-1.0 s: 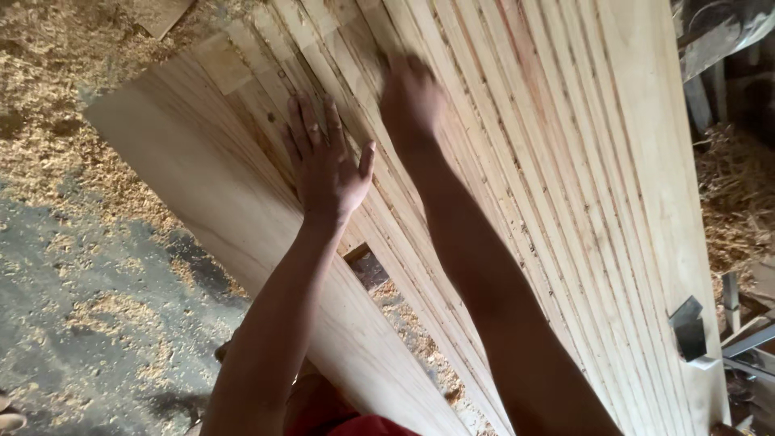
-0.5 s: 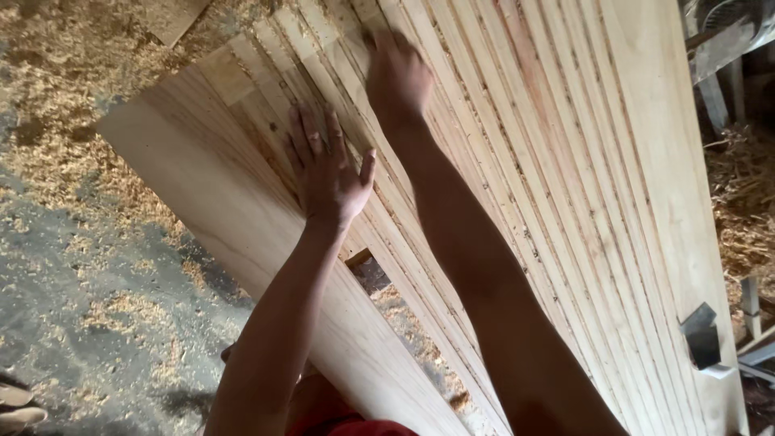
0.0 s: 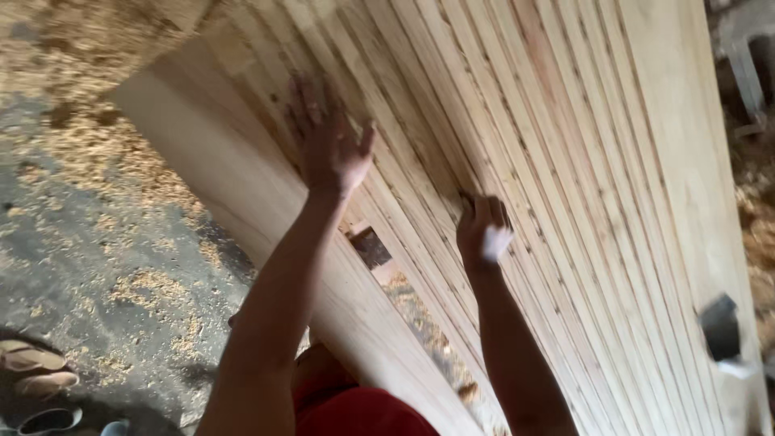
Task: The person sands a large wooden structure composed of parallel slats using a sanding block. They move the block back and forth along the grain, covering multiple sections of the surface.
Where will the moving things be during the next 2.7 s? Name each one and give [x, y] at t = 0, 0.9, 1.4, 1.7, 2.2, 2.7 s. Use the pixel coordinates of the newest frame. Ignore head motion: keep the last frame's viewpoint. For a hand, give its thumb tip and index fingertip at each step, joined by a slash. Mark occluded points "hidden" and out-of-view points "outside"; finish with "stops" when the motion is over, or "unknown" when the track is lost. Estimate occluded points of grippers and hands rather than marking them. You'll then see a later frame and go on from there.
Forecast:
small sanding block: [475, 202] [477, 234] [517, 295] [593, 379] [623, 260] [608, 266]
left hand: [373, 116]/[322, 73] [374, 123]/[327, 80] [375, 122]/[327, 77] [487, 190]/[477, 143] [552, 225]/[552, 179] [555, 228]/[559, 184]
right hand: [469, 199]/[472, 201] [474, 231]/[474, 226] [508, 301]/[506, 295] [587, 376]/[588, 380] [616, 258]/[609, 247] [581, 272]/[604, 256]

